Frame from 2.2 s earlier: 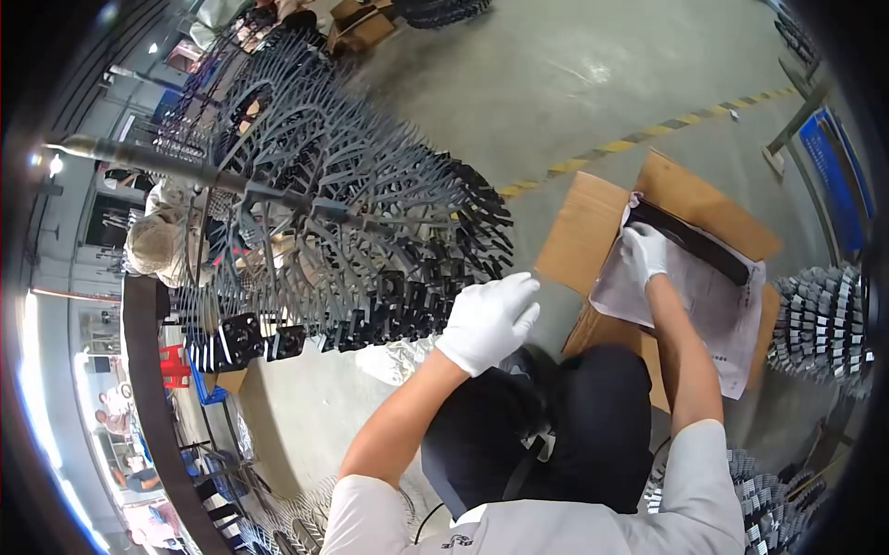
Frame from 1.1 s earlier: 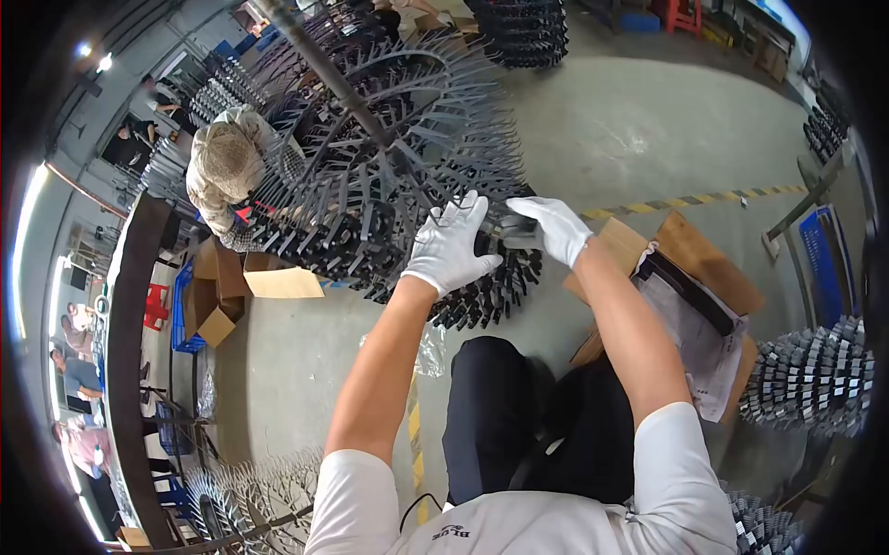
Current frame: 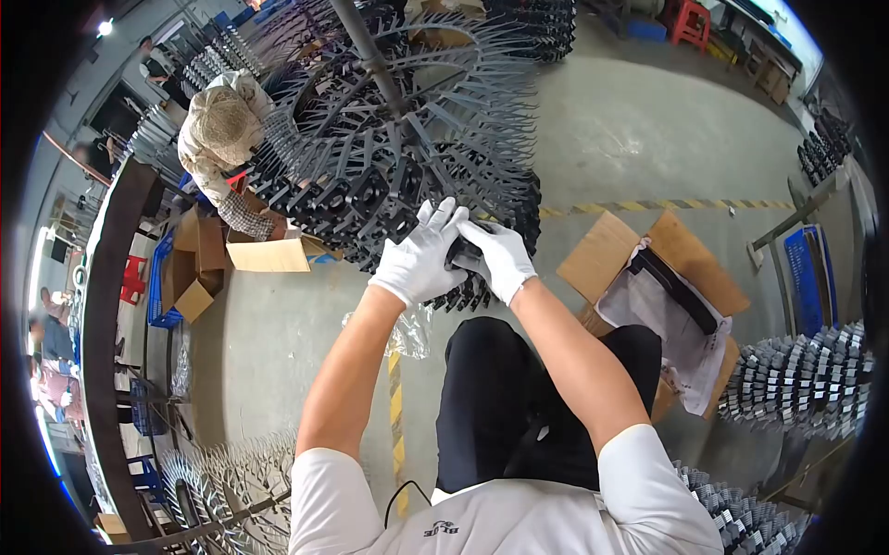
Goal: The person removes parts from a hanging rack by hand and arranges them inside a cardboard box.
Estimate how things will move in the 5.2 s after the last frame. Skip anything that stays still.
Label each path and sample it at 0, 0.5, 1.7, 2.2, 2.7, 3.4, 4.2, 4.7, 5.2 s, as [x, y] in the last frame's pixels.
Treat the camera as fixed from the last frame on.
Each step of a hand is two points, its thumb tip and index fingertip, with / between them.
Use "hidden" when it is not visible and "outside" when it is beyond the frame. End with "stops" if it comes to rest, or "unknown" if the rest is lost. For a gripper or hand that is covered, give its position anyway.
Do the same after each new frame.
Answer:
stack of black flat parts: [464, 251] [448, 259] [482, 295] [623, 280] [652, 285] [640, 269] stops
left hand: [458, 270]/[459, 209] [422, 277]/[438, 218] [486, 318]/[487, 252] [625, 302]/[631, 265] [627, 312]/[639, 282] [595, 316]/[602, 301] [575, 282]/[580, 268] [513, 249]/[502, 197] [511, 248]/[503, 192]
right hand: [464, 223]/[462, 220] [453, 238]/[455, 235] [471, 292]/[463, 277] [617, 276]/[607, 265] [647, 281]/[651, 295] [641, 266]/[639, 270] [639, 261]/[635, 263] [509, 205]/[499, 204] [533, 202]/[525, 196]

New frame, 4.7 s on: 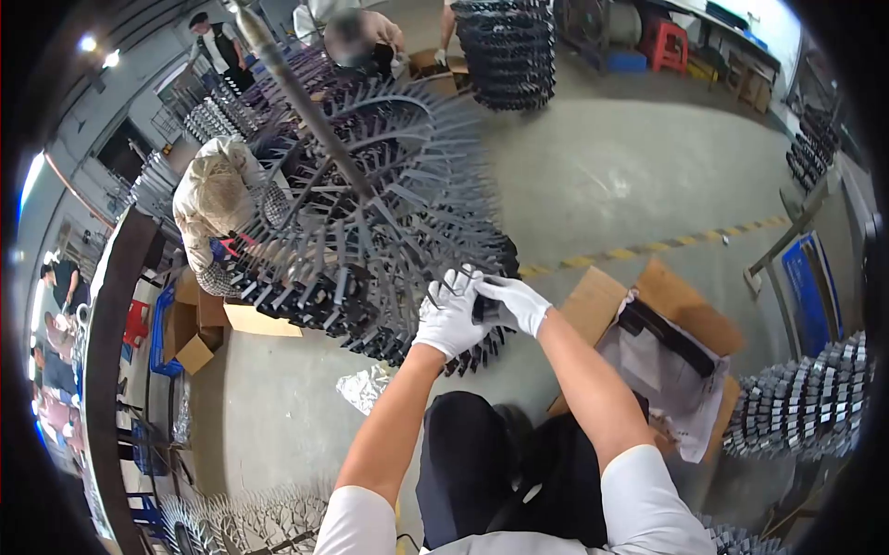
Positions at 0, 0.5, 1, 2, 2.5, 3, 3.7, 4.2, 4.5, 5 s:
stack of black flat parts: [483, 307] [478, 310] [470, 321] [465, 345] [461, 347] [441, 360] [513, 389] [578, 349] [619, 339] [650, 332]
left hand: [486, 324]/[473, 272] [483, 324]/[473, 268] [468, 336]/[459, 285] [444, 351]/[445, 299] [428, 358]/[436, 309] [421, 361]/[420, 317] [510, 404]/[520, 354] [558, 351]/[564, 336] [593, 364]/[616, 306] [571, 374]/[580, 343]
right hand: [478, 282]/[471, 279] [504, 275]/[498, 268] [475, 298]/[468, 297] [452, 328]/[450, 321] [450, 325]/[453, 320] [424, 335]/[425, 328] [508, 377]/[495, 361] [556, 358]/[551, 342] [606, 347]/[603, 347] [644, 327]/[653, 332]

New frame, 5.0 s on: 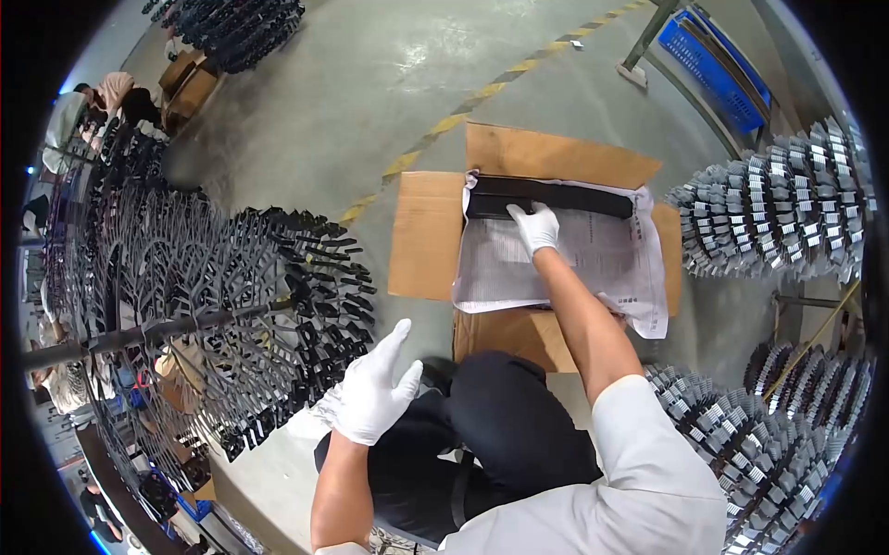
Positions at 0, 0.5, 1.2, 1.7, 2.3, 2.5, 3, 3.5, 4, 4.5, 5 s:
stack of black flat parts: hidden hidden hidden hidden hidden hidden hidden hidden [103, 389] [111, 402] [121, 438]
gray spiked metal rack: [211, 319] [211, 319] [211, 319] [211, 319] [211, 319] [211, 319] [186, 302] [178, 310] [174, 307] [185, 314] [185, 314]
left hand: [417, 368]/[404, 323] [424, 375]/[421, 341] [411, 379]/[407, 350] [411, 386]/[408, 359] [355, 462]/[351, 437] outside/[229, 552] [130, 461]/[121, 428] [114, 436]/[126, 423] [99, 392]/[102, 377] [117, 390]/[127, 381] [128, 437]/[132, 412]
right hand: [510, 206]/[528, 202] [516, 202]/[525, 205] [522, 204]/[530, 198] [524, 229]/[526, 237] [456, 265]/[441, 258] [306, 399]/[301, 385] [99, 421]/[118, 424] [71, 364]/[93, 375] [106, 433]/[153, 405] [106, 409]/[131, 412] [115, 463]/[135, 440]

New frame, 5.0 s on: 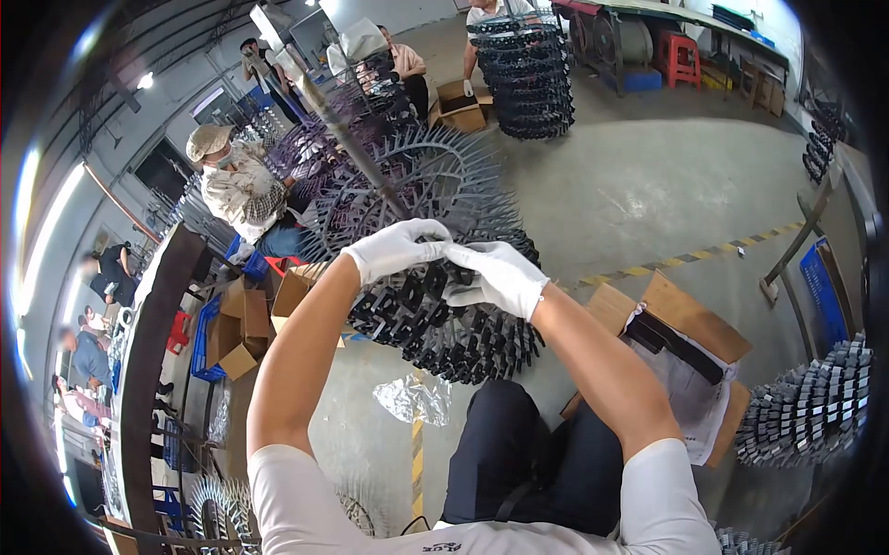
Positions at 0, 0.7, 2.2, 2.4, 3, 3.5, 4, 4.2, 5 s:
stack of black flat parts: [439, 247] [418, 263] [394, 321] [434, 358] [576, 368] [671, 358] [665, 353] stops
left hand: [448, 252]/[448, 249] [426, 265]/[432, 253] [388, 287]/[392, 271] [410, 353]/[402, 299] [574, 376]/[588, 348] [597, 373]/[601, 350] [601, 379]/[609, 365] stops
right hand: [450, 247]/[441, 258] [425, 262]/[424, 266] [392, 301]/[400, 297] [441, 342]/[437, 337] [562, 375]/[569, 366] [667, 353]/[676, 362] [658, 350]/[672, 361] [660, 350]/[670, 358] [660, 345]/[659, 354]

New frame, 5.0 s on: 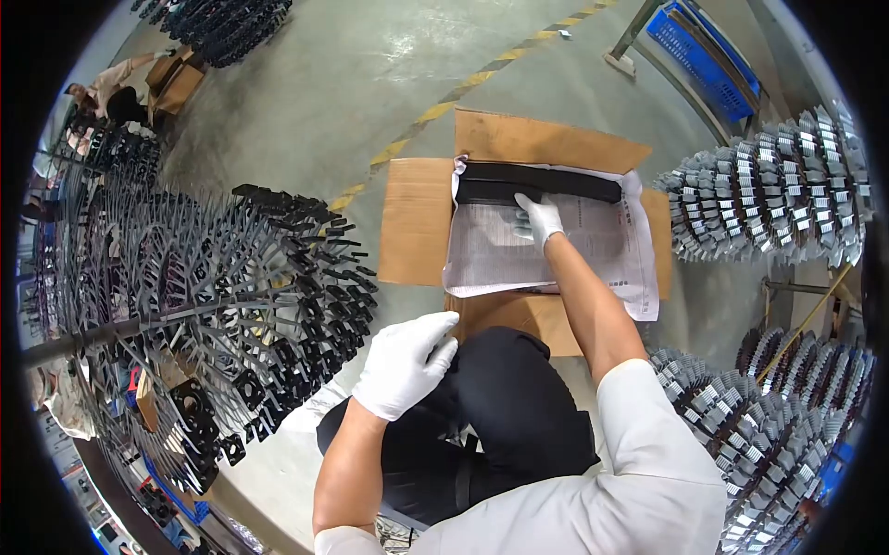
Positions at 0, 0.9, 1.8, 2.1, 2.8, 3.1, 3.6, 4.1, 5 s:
stack of black flat parts: hidden hidden [204, 503] [200, 475] [187, 502] [186, 498] [190, 509] [188, 526] [199, 534]
left hand: [452, 343]/[453, 319] [276, 462]/[272, 451] [203, 479]/[151, 455] [222, 449]/[148, 407] [224, 438]/[159, 389] [223, 439]/[161, 389] [219, 459]/[164, 414] [215, 472]/[154, 429] [213, 489]/[169, 453]
right hand: [516, 194]/[520, 203] [238, 396]/[250, 370] [227, 403]/[236, 400] [229, 392]/[240, 395] [165, 415]/[173, 382] [171, 407]/[181, 386] [178, 436]/[184, 412] [204, 436]/[208, 430] [193, 468]/[191, 448]

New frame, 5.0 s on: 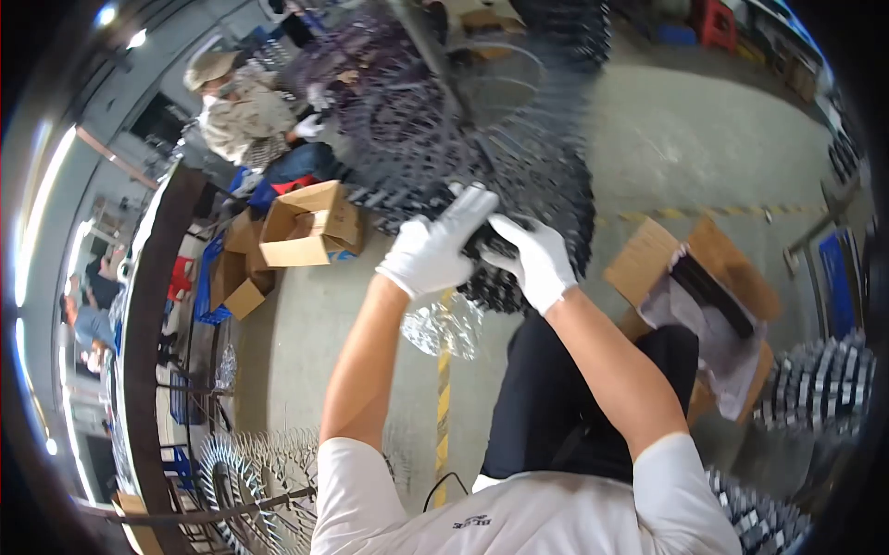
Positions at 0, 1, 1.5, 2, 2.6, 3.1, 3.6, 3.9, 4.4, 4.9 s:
stack of black flat parts: [482, 241] [614, 329] [695, 290] [706, 314] [704, 317] [707, 311] [712, 302] stops
stack of black flat parts: hidden hidden hidden hidden hidden hidden [550, 257] [551, 258] [536, 269] [523, 276]
left hand: [464, 253]/[488, 198] [624, 346]/[645, 307] [693, 302]/[715, 252] [662, 303]/[669, 278] [665, 310]/[673, 295] [609, 276]/[624, 259] [545, 271]/[548, 223] [543, 272]/[547, 222] [523, 279]/[536, 233] [509, 284]/[521, 239]
right hand: [500, 222]/[497, 217] [621, 320]/[612, 313] [704, 292]/[701, 291] [706, 306]/[715, 313] [706, 307]/[705, 319] [703, 268]/[699, 268] [554, 235]/[546, 238] [568, 242]/[562, 242] [545, 249]/[540, 247] [528, 256]/[525, 253]

